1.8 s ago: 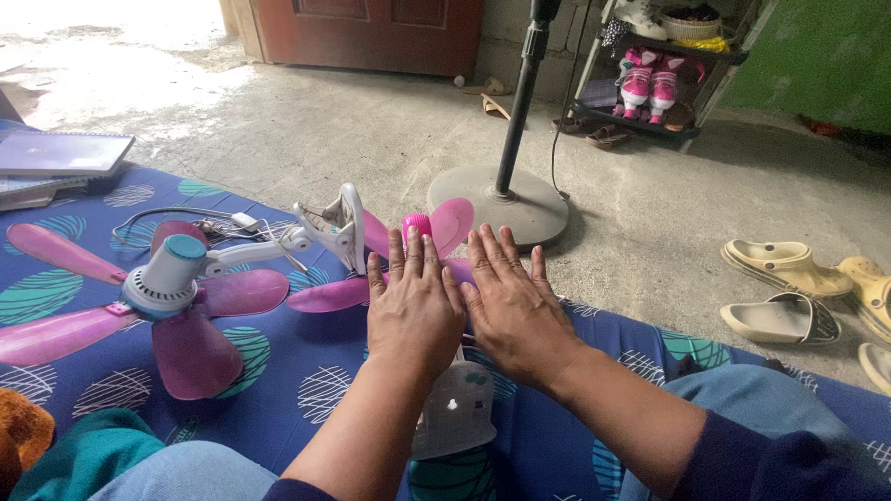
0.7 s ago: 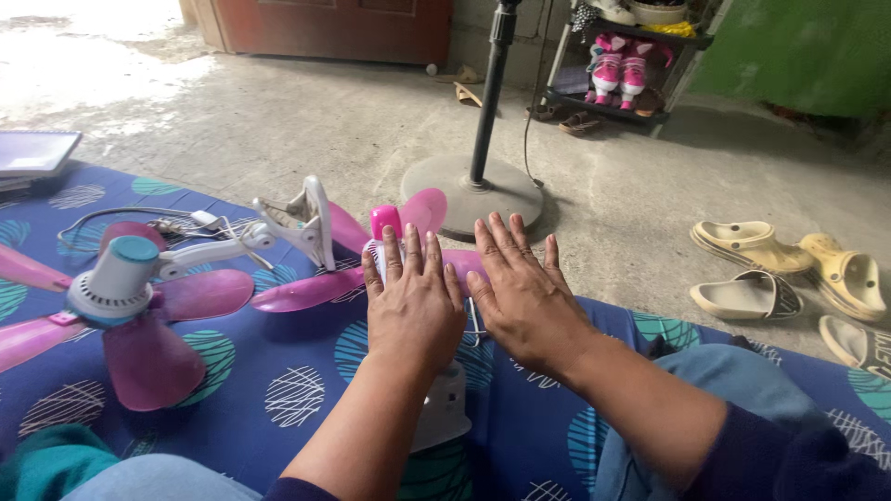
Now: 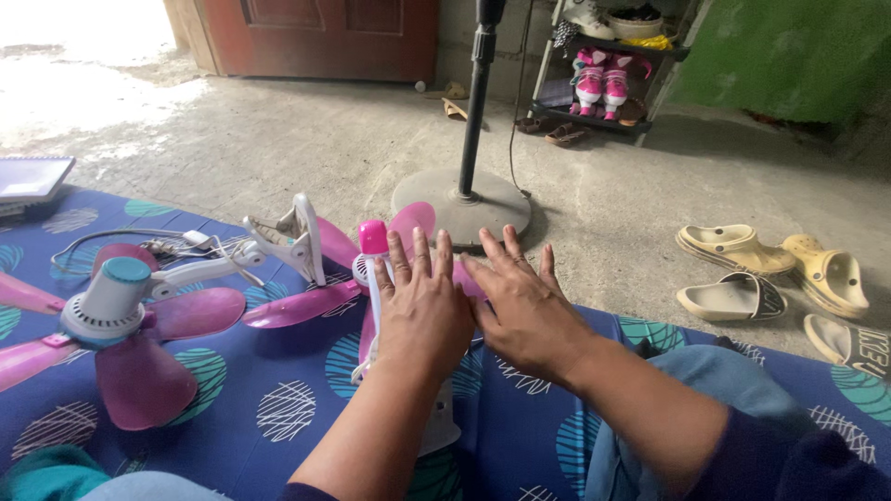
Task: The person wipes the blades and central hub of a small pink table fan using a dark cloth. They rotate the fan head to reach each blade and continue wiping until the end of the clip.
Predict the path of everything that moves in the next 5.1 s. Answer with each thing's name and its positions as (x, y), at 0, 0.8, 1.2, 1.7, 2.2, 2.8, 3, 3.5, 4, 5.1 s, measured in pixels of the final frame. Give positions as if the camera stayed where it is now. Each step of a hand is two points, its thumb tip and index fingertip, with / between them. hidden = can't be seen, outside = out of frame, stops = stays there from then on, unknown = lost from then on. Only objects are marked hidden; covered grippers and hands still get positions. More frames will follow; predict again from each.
small pink clip fan with pink hub: (370, 271) (370, 271) (378, 289) (381, 278) (353, 228) (303, 238) (326, 243) (347, 310) (380, 299) (409, 320)
dark cloth: (646, 347) (650, 323) (611, 158) (611, 253) (730, 188) (536, 378) (473, 384) (486, 406) (497, 403) (603, 258)
left hand: (458, 289)/(436, 230) (431, 295)/(402, 241) (368, 288)/(349, 302) (398, 288)/(406, 291) (398, 242)/(385, 229) (304, 259)/(324, 283) (336, 261)/(347, 276) (312, 312)/(351, 287) (367, 317)/(403, 340) (441, 358)/(424, 310)
right hand: (470, 298)/(464, 250) (682, 309)/(683, 305) (684, 87)/(685, 99) (637, 163)/(599, 184) (698, 163)/(668, 165) (536, 251)/(504, 255) (443, 347)/(423, 278) (414, 303)/(421, 308) (428, 306)/(427, 303) (576, 130)/(588, 127)

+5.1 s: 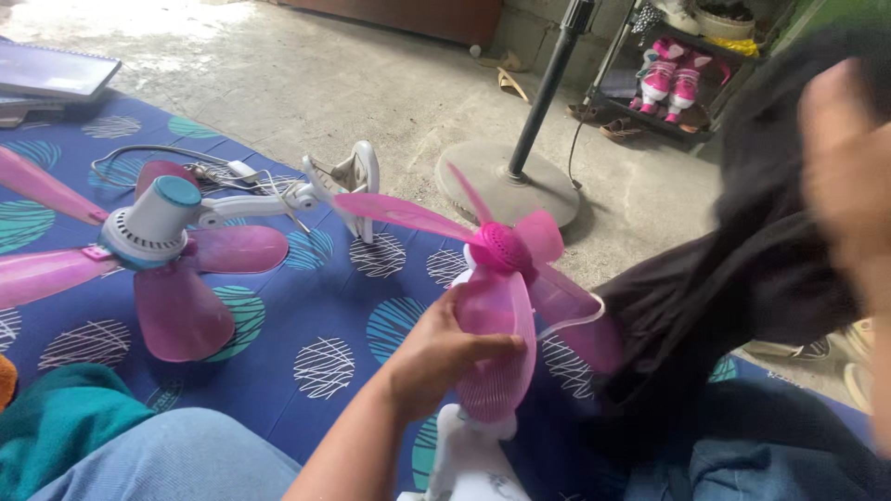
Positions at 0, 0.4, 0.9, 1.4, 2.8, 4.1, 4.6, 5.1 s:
small pink clip fan with pink hub: (498, 299) (505, 320) (486, 257) (488, 256) (435, 319) (446, 269) (446, 274) (452, 271)
dark cloth: (724, 271) (596, 377) (605, 358) (605, 359) (541, 390) (578, 359) (602, 360) (598, 392)
left hand: (519, 344)/(494, 289) (512, 301)/(525, 284) (458, 284)/(520, 290) (434, 282)/(492, 291) (397, 270)/(455, 262) (407, 285)/(450, 276) (406, 283)/(451, 272) (416, 275)/(451, 264)
right hand: (729, 123)/(736, 122) (537, 280)/(526, 266) (491, 325)/(492, 317) (472, 390)/(461, 344) (425, 286)/(435, 269) (463, 384)/(429, 382) (469, 392)/(443, 380) (483, 361)/(459, 342)

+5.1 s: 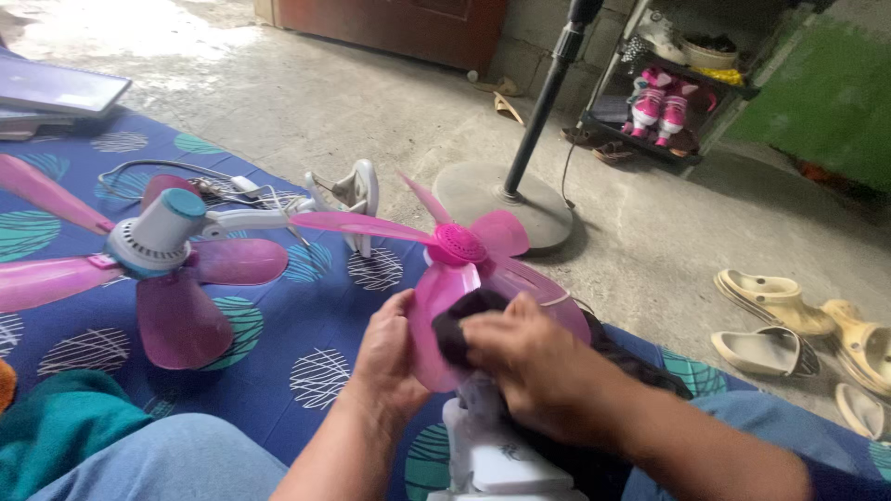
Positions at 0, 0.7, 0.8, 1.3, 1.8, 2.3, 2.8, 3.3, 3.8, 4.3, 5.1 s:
small pink clip fan with pink hub: (454, 283) (454, 286) (452, 289) (451, 270) (460, 251) (447, 302) (449, 297) (443, 298) (438, 293) (437, 294) (453, 265)
dark cloth: (592, 397) (594, 364) (592, 364) (562, 423) (564, 417) (562, 422) (553, 364) (551, 375) (555, 372) (594, 416) (597, 381)
left hand: (419, 286)/(453, 276) (416, 292)/(449, 284) (419, 295)/(455, 285) (414, 290)/(444, 282) (425, 291)/(457, 281) (418, 290)/(455, 281) (450, 303)/(470, 291) (452, 319)/(458, 279) (441, 316)/(453, 282) (416, 308)/(432, 279) (329, 251)/(402, 252)
right hand: (483, 368)/(461, 349) (458, 403)/(435, 389) (460, 402)/(441, 391) (467, 349)/(460, 349) (458, 325)/(436, 322) (470, 333)/(457, 326) (460, 232)/(451, 240) (450, 249)/(451, 247) (481, 270)/(478, 269) (570, 357)/(543, 312) (566, 304)/(551, 274)

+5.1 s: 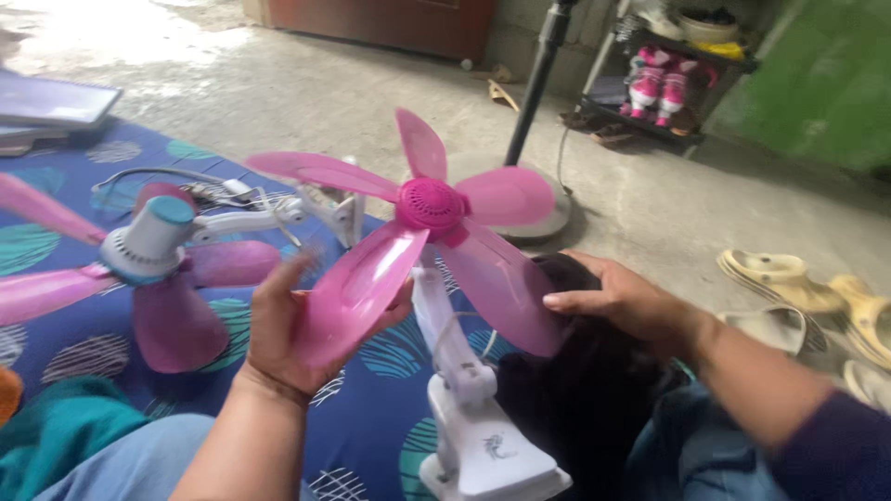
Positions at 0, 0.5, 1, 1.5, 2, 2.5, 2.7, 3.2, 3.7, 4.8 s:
small pink clip fan with pink hub: (434, 264) (445, 296) (480, 316) (473, 342) (470, 320) (469, 327) (470, 320) (467, 322) (466, 327) (467, 329)
dark cloth: (585, 376) (559, 407) (594, 383) (563, 417) (568, 422) (568, 423) (572, 427) (570, 428) (569, 431) (573, 419)
left hand: (306, 256)/(382, 253) (431, 308)/(446, 321) (470, 328)/(487, 342) (456, 325)/(467, 329) (450, 320)/(461, 325) (450, 317)/(467, 325) (450, 319)/(471, 327) (451, 317)/(472, 326) (451, 315)/(474, 326) (444, 318)/(470, 315)
right hand: (550, 300)/(537, 269) (523, 361)/(494, 353) (569, 280)/(582, 266) (466, 325)/(454, 303) (488, 318)/(487, 310) (480, 320)/(474, 304) (498, 330)/(490, 321) (506, 341)/(492, 324) (491, 344)/(479, 327) (471, 324)/(459, 304)

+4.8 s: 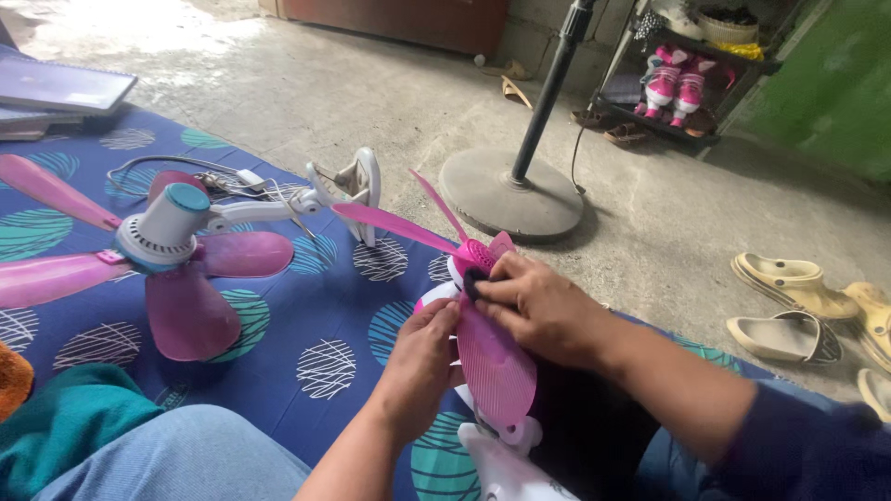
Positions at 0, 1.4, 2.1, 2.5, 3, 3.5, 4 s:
small pink clip fan with pink hub: (477, 317) (473, 299) (479, 305) (475, 305) (474, 296) (469, 297) (475, 289)
dark cloth: (585, 411) (590, 442) (604, 370) (583, 400) (578, 381) (572, 391) (585, 391)
right hand: (483, 313)/(470, 292) (499, 382)/(473, 356) (524, 426)/(492, 399) (500, 308)/(489, 296) (497, 291)/(490, 280) (497, 321)/(477, 304) (504, 358)/(483, 334)

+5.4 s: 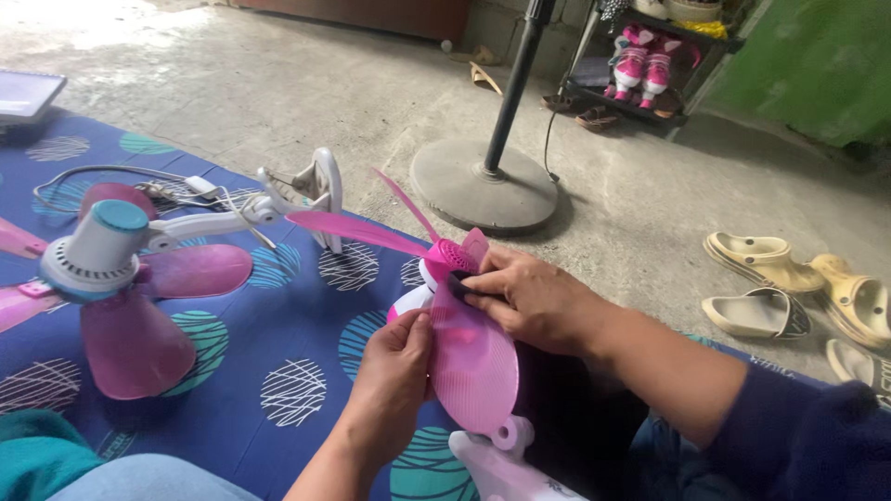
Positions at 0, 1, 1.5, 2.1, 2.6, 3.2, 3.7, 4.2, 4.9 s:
small pink clip fan with pink hub: (454, 309) (462, 313) (463, 312) (463, 317) (456, 311) (449, 320) (447, 319) (439, 321) (435, 322)
dark cloth: (571, 404) (578, 425) (574, 444) (606, 381) (575, 445) (561, 398) (560, 397) (554, 396) (549, 390)
left hand: (426, 318)/(452, 314) (434, 320)/(462, 323) (434, 315)/(464, 326) (434, 316)/(461, 317) (432, 321)/(458, 321) (429, 324)/(449, 332) (424, 323)/(448, 331) (412, 323)/(436, 332) (408, 325)/(428, 329)
right hand: (475, 307)/(461, 293) (512, 330)/(498, 320) (533, 382)/(520, 363) (518, 410)/(496, 380) (490, 357)/(477, 340) (450, 265)/(451, 267) (458, 277)/(451, 268) (440, 285)/(429, 270) (430, 258)/(425, 258)

